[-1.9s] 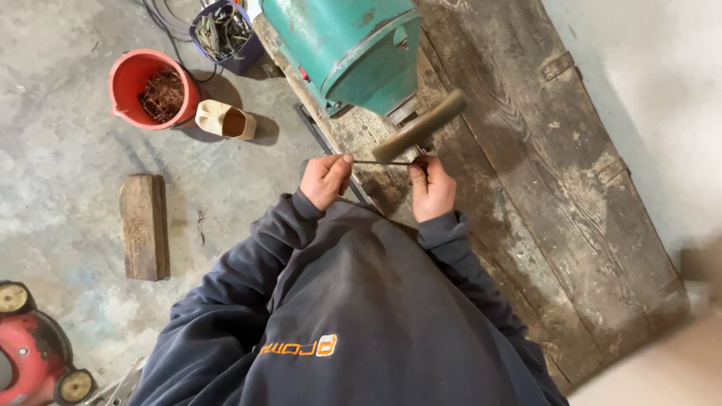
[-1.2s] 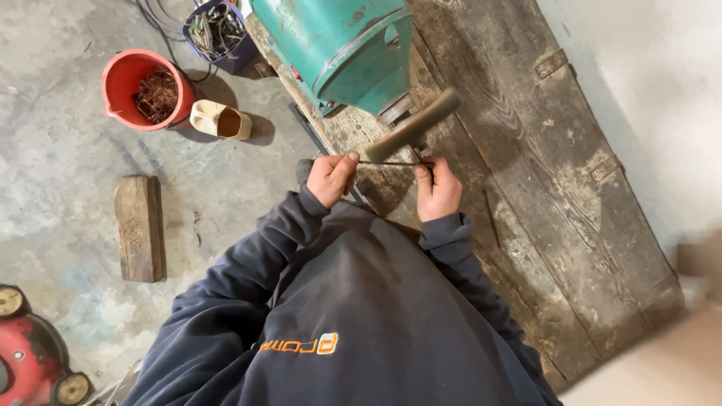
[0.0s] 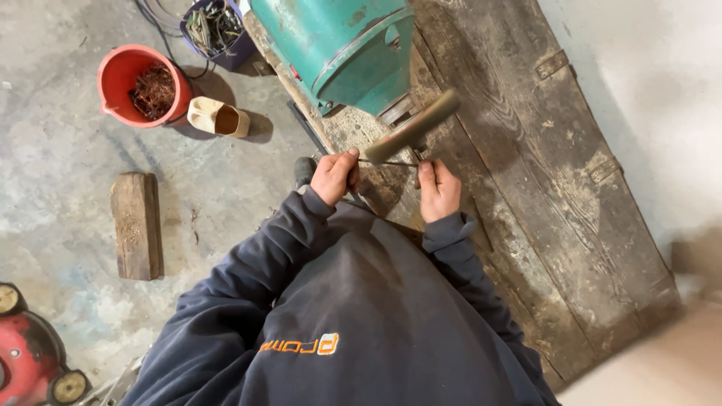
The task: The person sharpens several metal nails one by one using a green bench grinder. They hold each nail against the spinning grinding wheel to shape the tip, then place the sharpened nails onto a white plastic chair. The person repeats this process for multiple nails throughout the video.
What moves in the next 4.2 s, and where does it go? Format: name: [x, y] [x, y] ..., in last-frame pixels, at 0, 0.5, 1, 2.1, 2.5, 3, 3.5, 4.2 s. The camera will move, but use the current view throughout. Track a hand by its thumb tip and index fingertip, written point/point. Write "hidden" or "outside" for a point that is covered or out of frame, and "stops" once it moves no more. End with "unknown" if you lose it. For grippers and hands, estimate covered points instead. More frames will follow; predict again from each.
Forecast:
left hand: [352, 149]/[352, 180] [345, 149]/[348, 165] [353, 147]/[352, 180] [379, 188]/[397, 174] [380, 179]/[396, 177] [378, 177]/[395, 176] [385, 182]/[396, 181] [390, 184]/[405, 181]
right hand: [425, 162]/[420, 170] [416, 162]/[405, 174] [429, 160]/[416, 168] [391, 189]/[393, 188] [386, 186]/[390, 183] [385, 182]/[387, 178] [397, 188]/[389, 191] [399, 186]/[394, 181]

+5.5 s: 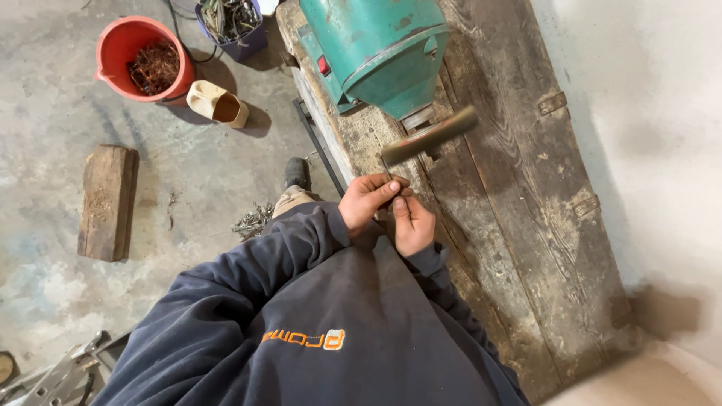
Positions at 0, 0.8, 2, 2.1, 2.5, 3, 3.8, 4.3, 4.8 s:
long shiny steel nail: [391, 182] [385, 184] [379, 192] [379, 192] [475, 174] [484, 179] stops
long rusty nail: hidden hidden hidden hidden hidden hidden [378, 175] [368, 168] [363, 177]
left hand: [394, 185]/[406, 182] [384, 184]/[399, 183] [384, 192]/[384, 195] [384, 192]/[383, 198] [367, 206]/[358, 210] [380, 224]/[366, 231] [372, 172]/[385, 172] [361, 166]/[371, 165] [362, 173]/[370, 174]
right hand: [398, 198]/[395, 193] [398, 204]/[389, 218] [373, 208]/[364, 207] [373, 208]/[363, 212] [451, 199]/[455, 196] [454, 225]/[465, 228] [383, 190]/[386, 182] [375, 176]/[377, 173] [370, 184]/[365, 190]

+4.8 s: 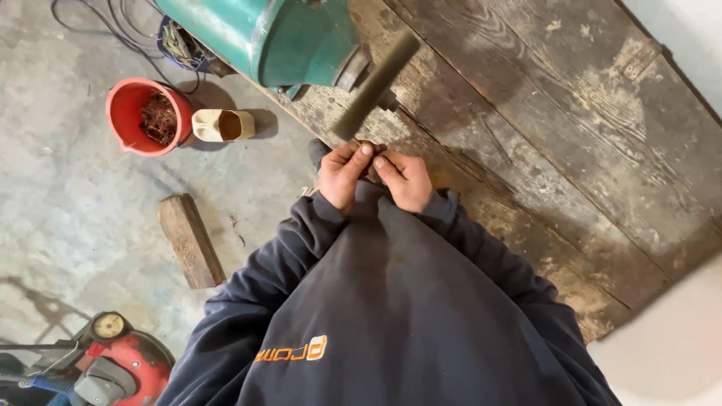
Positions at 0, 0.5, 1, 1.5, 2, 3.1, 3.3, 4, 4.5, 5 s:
long shiny steel nail: [513, 125] [512, 127] [510, 130] [497, 118] [488, 114] [551, 205] [548, 204] [416, 167] [252, 197] [172, 204]
long shiny steel nail: [512, 135] [510, 136] [509, 138] [492, 125] [480, 119] [540, 209] [538, 207] [384, 192] [270, 181] [189, 190]
long rusty nail: [370, 152] [366, 169] [390, 180] [395, 178] [393, 177] hidden hidden hidden hidden hidden
long dark nail: [510, 190] [510, 190] [510, 190] [510, 190] [510, 190] [502, 216] hidden hidden hidden hidden
shorter dark nail: [572, 231] [572, 231] [572, 231] [572, 231] [572, 231] [592, 242] hidden hidden hidden hidden
left hand: [365, 148]/[377, 147] [364, 164]/[373, 168] [380, 170]/[384, 176] [381, 166]/[386, 169] [378, 164]/[383, 166] [470, 200]/[475, 199] [481, 205]/[491, 201] [395, 190]/[392, 166] [260, 251]/[267, 244] [181, 284]/[188, 271]
right hand: [380, 158]/[378, 166] [451, 149]/[461, 133] [513, 146]/[522, 141] [504, 134]/[506, 127] [483, 127]/[490, 120] [535, 214]/[533, 216] [529, 220]/[519, 217] [424, 159]/[417, 171] [281, 190]/[301, 195] [199, 193]/[215, 199]

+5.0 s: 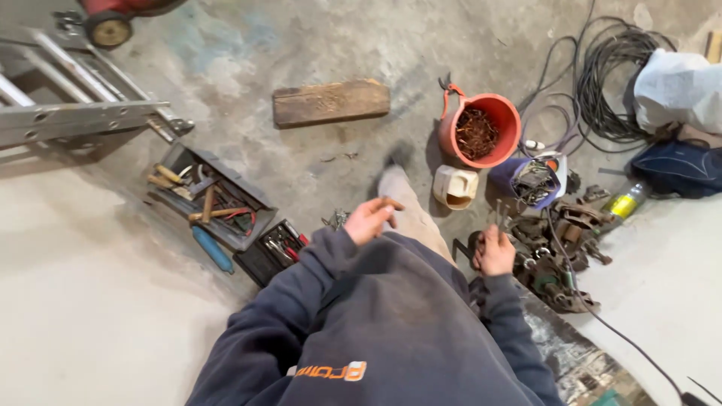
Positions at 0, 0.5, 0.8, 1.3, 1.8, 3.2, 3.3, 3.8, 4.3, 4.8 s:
long shiny steel nail: [499, 221] [483, 139] [450, 112] [433, 102] [414, 83] outside outside outside hidden hidden
long shiny steel nail: [502, 223] [466, 151] [448, 114] hidden hidden hidden hidden hidden hidden hidden
left hand: [390, 209]/[400, 208] [275, 198]/[284, 194] [261, 247]/[268, 241] [244, 218]/[256, 221] [341, 134]/[354, 131] outside outside outside outside outside
right hand: [493, 226]/[483, 238] [479, 148]/[479, 146] [445, 118]/[451, 120] [429, 110]/[439, 115] [412, 99]/[410, 103] outside outside outside [561, 94]/[532, 109] [511, 117]/[489, 123]

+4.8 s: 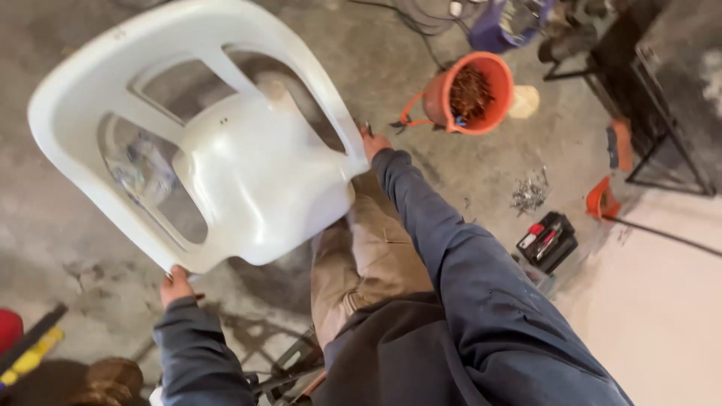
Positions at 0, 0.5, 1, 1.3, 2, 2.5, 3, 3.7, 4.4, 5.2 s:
white plastic chair: [250, 167] [262, 170] [290, 176] [292, 167] [257, 130] stops
long shiny steel nail: hidden hidden hidden hidden [247, 142] [231, 114] [249, 117] [202, 114] [223, 104] [224, 107]
long shiny steel nail: hidden hidden hidden hidden [250, 145] [233, 119] [260, 120] [211, 117] [230, 106] [231, 113]
long rusty nail: hidden hidden hidden hidden hidden [308, 200] [307, 179] [304, 147] [291, 167] [303, 186]
long dark nail: hidden hidden hidden hidden hidden hidden hidden [260, 138] [260, 138] [292, 131]
shorter dark nail: hidden hidden hidden hidden hidden [204, 112] [204, 112] [204, 112] [204, 112] [236, 120]
left hand: [175, 263]/[179, 264] [190, 257]/[190, 258] [215, 258]/[214, 264] [238, 252]/[238, 260] [293, 269]/[297, 262] [306, 195]/[308, 190] [306, 175]/[306, 172] [291, 143]/[301, 133] [288, 156]/[298, 152] [304, 178]/[311, 183]
right hand: [362, 124]/[366, 137] [359, 128]/[366, 147] [383, 135]/[392, 147] [403, 113]/[414, 123] [324, 160]/[323, 162] [333, 150]/[336, 133] [341, 147]/[348, 144] [314, 155]/[316, 158] [336, 123]/[339, 119] [320, 144]/[324, 137]

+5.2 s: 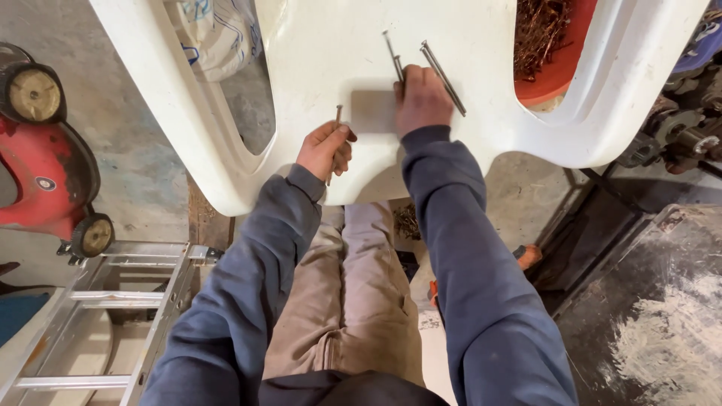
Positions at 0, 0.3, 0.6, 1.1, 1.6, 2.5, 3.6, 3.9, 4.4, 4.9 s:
long shiny steel nail: [444, 76] [444, 76] [444, 76] [444, 76] [444, 76] outside outside stops
long shiny steel nail: [442, 81] [442, 81] [442, 81] [442, 81] [442, 81] [293, 3] outside stops
long rusty nail: [335, 141] [344, 130] [378, 132] [341, 148] [329, 119] [322, 147] [319, 98] [314, 87] [322, 76] [320, 53]
long dark nail: [396, 65] [379, 100] [393, 143] [381, 159] [342, 115] [316, 151] [300, 104] [292, 94] [298, 129] [285, 137]
shorter dark nail: [403, 81] [385, 119] [390, 153] [401, 220] hidden hidden [262, 117] [264, 108] [277, 105] [257, 63]
left hand: [343, 130]/[350, 141] [326, 116]/[354, 107] [351, 138]/[377, 113] [338, 145]/[368, 137] [317, 120]/[326, 114] [319, 148]/[326, 136] [291, 105]/[303, 92] [279, 98]/[285, 88] [316, 131]/[298, 91] [296, 141]/[290, 118]
right hand: [396, 84]/[410, 76] [381, 113]/[382, 108] [386, 139]/[386, 128] [371, 164]/[356, 149] [344, 122]/[343, 114] [343, 11]/[333, 1] [325, 105]/[321, 79] [330, 102]/[324, 74] [336, 96]/[326, 68] [345, 89]/[327, 53]

